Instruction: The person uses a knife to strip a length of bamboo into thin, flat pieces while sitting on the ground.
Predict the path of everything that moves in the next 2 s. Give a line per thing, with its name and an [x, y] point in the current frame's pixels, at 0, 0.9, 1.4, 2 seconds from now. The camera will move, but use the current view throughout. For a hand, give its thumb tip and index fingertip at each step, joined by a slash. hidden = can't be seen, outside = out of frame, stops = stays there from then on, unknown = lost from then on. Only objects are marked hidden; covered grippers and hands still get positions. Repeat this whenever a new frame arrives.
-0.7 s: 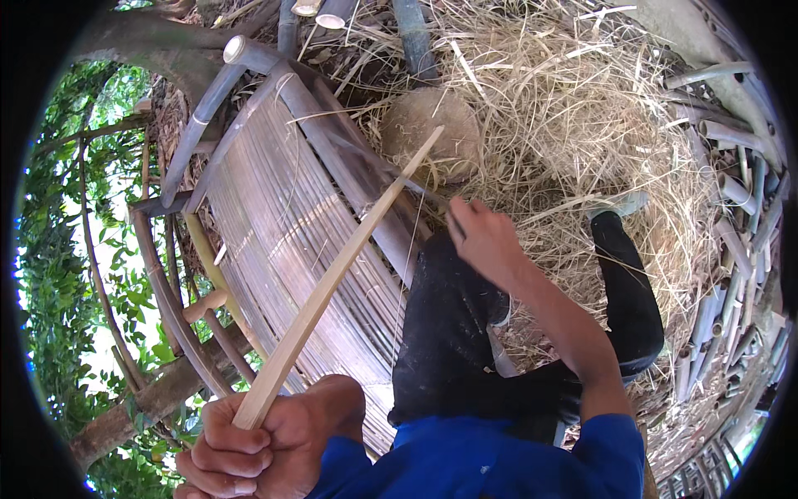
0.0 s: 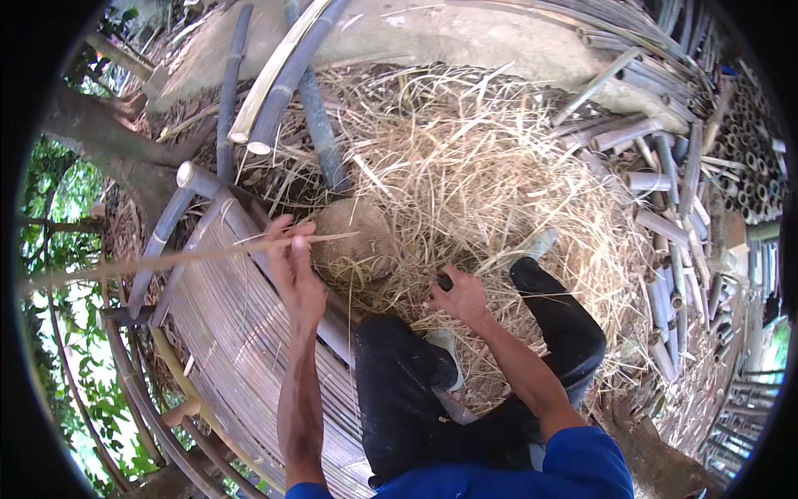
long thin bamboo strip: [187, 257] [382, 313] [424, 339] [482, 297]
large knife with dark handle: [443, 277] [500, 296] [427, 327] [562, 189]
left hand: [299, 239]/[295, 219] [389, 388]/[388, 370] [416, 410]/[416, 392] [392, 469]/[391, 456]
right hand: [434, 286]/[441, 273] [514, 346]/[525, 342] [454, 376]/[489, 355] [573, 236]/[570, 239]

